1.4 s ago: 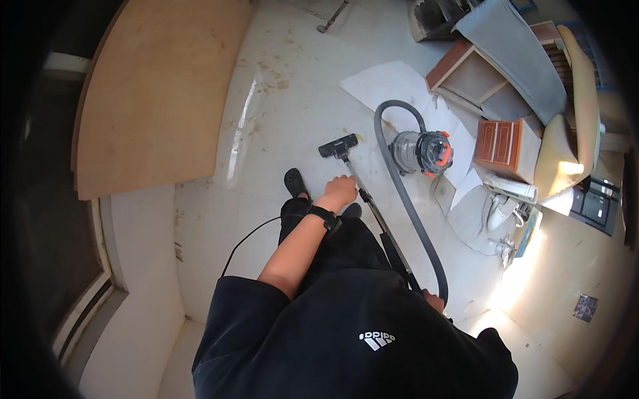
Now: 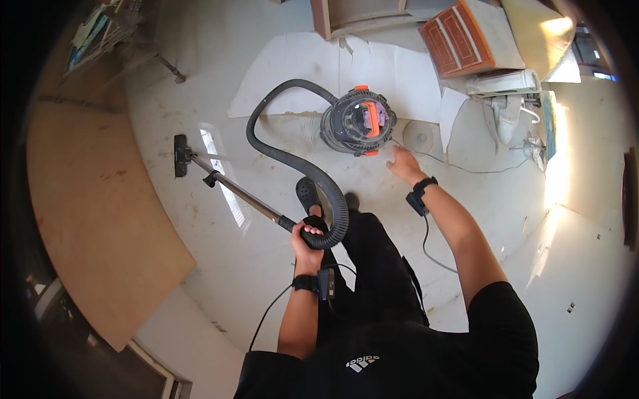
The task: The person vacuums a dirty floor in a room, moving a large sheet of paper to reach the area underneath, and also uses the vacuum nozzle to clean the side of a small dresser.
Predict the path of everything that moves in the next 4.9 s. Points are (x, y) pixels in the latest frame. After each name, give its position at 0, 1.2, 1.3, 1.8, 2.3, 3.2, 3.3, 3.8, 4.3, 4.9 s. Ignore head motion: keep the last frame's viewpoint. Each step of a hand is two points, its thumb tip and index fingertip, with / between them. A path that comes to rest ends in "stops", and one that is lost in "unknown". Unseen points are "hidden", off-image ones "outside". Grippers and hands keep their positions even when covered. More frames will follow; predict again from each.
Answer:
metal vacuum wand with black nozzle and hose: (240, 193) (269, 182) (270, 190) (278, 205) (285, 241) (406, 259) (412, 254) (377, 219) (433, 162) (552, 36)
gray and orange vacuum canister: (358, 122) (388, 168) (395, 179) (416, 217) (417, 248) stops
left hand: (305, 221)/(306, 229) (313, 215)/(311, 222) (307, 219)/(307, 226) (297, 224)/(294, 230) (355, 287)/(354, 284) (419, 303)/(415, 306) (418, 303)/(413, 306) (376, 256)/(369, 258) (451, 248)/(448, 249) (553, 85)/(552, 91)
right hand: (389, 156)/(392, 143) (406, 179)/(417, 172) (412, 194)/(422, 186) (432, 232)/(440, 230) (355, 332)/(366, 300) (407, 321)/(424, 312) (406, 317)/(418, 310) (363, 315)/(367, 313) (434, 347)/(443, 348) (572, 165)/(570, 172)

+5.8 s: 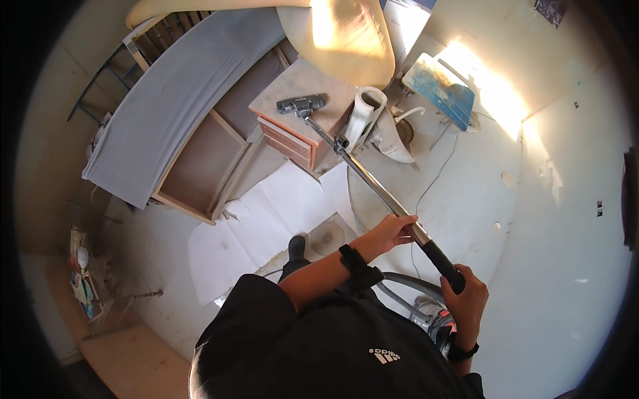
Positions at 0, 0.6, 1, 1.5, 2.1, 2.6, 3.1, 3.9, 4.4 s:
metal vacuum wand with black nozzle and hose: (373, 184) (332, 133) (307, 116) (304, 118) (349, 151) (386, 174) (266, 98) (248, 87) (251, 169)
left hand: (416, 213)/(417, 218) (375, 151)/(378, 160) (335, 128)/(344, 133) (333, 132)/(343, 136) (386, 166)/(394, 174) (398, 176)/(406, 186) (295, 98)/(308, 109) (277, 95)/(279, 97) (291, 184)/(297, 184)
right hand: (448, 276)/(458, 265) (403, 222)/(414, 199) (354, 208)/(364, 166) (350, 211)/(358, 168) (434, 256)/(437, 216) (463, 277)/(464, 232) (273, 149)/(303, 117) (214, 132)/(244, 117) (257, 299)/(264, 267)

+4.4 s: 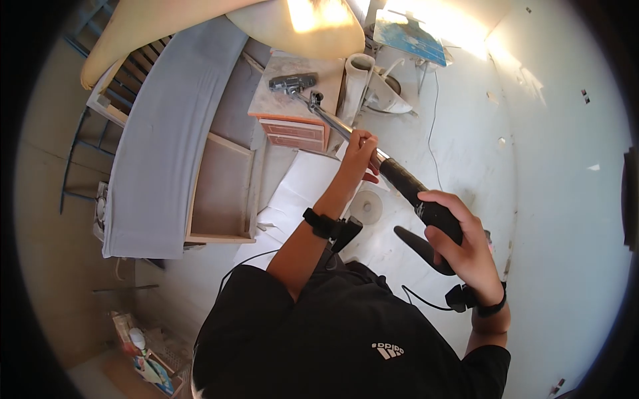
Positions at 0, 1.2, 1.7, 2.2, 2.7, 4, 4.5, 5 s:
metal vacuum wand with black nozzle and hose: (347, 133) (292, 72) (302, 70) (326, 114) (365, 191) (343, 147) (417, 133) (400, 72)
left hand: (376, 138)/(376, 139) (328, 86)/(329, 87) (338, 82)/(340, 84) (362, 126)/(362, 126) (406, 204)/(404, 203) (359, 182)/(360, 180) (453, 161)/(451, 157) (440, 85)/(436, 84)
right hand: (429, 233)/(424, 200) (310, 153)/(309, 114) (334, 136)/(329, 105) (376, 212)/(385, 177) (450, 327)/(466, 291) (380, 253)/(393, 257) (532, 203)/(548, 198) (523, 83)/(535, 73)

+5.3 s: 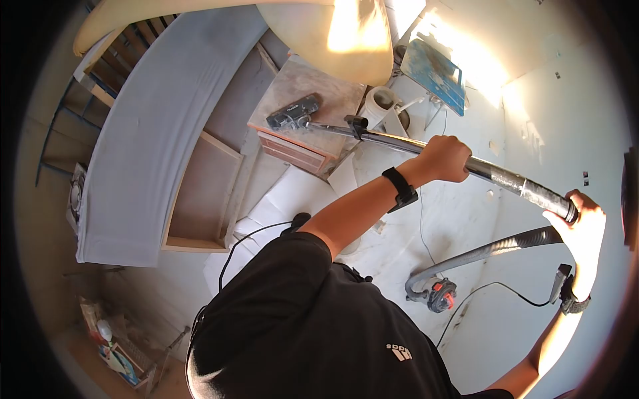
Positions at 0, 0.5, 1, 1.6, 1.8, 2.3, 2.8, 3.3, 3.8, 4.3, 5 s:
metal vacuum wand with black nozzle and hose: (414, 147) (417, 131) (435, 164) (409, 136) (431, 173) (459, 225) (409, 153) (378, 152) (393, 275) (399, 321) (366, 348)
left hand: (460, 166)/(456, 160) (457, 153)/(455, 149) (476, 177)/(474, 173) (447, 151)/(444, 146) (471, 194)/(468, 189) (491, 250)/(490, 244) (425, 173)/(424, 170) (403, 189)/(401, 185) (410, 307)/(411, 305) (370, 324)/(376, 314) (238, 365)/(234, 362)
right hand: (553, 207)/(574, 201) (550, 208)/(571, 202) (561, 216)/(577, 203) (534, 190)/(550, 180) (549, 237)/(565, 226) (555, 294)/(570, 283) (497, 236)/(512, 230) (460, 258)/(472, 255) (443, 356)/(445, 356) (424, 381)/(426, 382) (377, 387)/(378, 390)

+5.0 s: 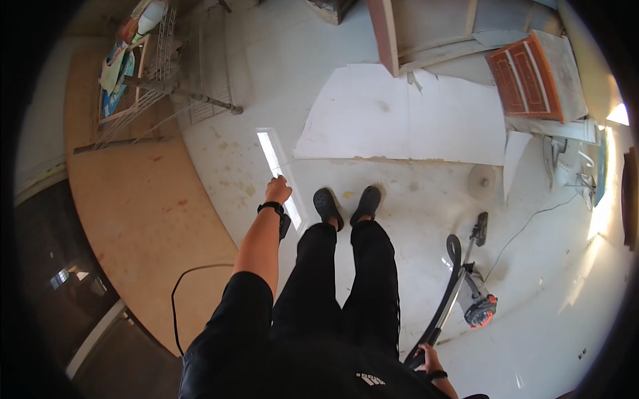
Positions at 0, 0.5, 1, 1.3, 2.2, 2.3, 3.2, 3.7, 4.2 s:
metal vacuum wand with black nozzle and hose: (454, 293) (447, 259) (451, 256) (462, 272) (462, 321) (450, 345) (417, 348) (411, 367) (385, 360)
large paper poster with white back: (399, 118) (399, 118) (396, 127) (398, 125) (284, 104) (253, 114) (210, 280) (218, 337) (174, 340)
left hand: (289, 188)/(286, 180) (301, 154)/(294, 145) (300, 155)/(295, 154) (299, 155)/(296, 155) (55, 178)/(51, 178) (53, 202)/(51, 202) unknown
right hand: (419, 346)/(417, 349) (393, 307)/(390, 311) (398, 299)/(395, 302) (413, 315)/(412, 318) (444, 336)/(441, 337) (434, 363)/(430, 363) (400, 375)/(400, 377) outside (383, 398)/(383, 398)

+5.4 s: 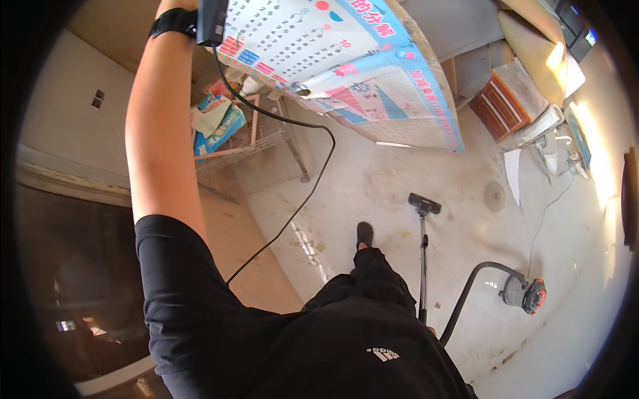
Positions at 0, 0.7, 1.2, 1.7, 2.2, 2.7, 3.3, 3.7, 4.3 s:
metal vacuum wand with black nozzle and hose: (423, 269) (396, 236) (386, 237) (385, 229) (417, 278) (421, 315) (403, 292) (419, 254) (457, 319)
large paper poster with white back: (349, 65) (178, 47) (226, 117) (251, 128) (248, 128) (236, 115) stops
right hand: (417, 327)/(420, 330) (381, 288)/(381, 291) (377, 283)/(376, 286) (372, 275)/(372, 279) (398, 337)/(398, 338) (416, 390)/(420, 391) (419, 337)/(422, 341) (432, 299)/(443, 297) (481, 370)/(489, 370)

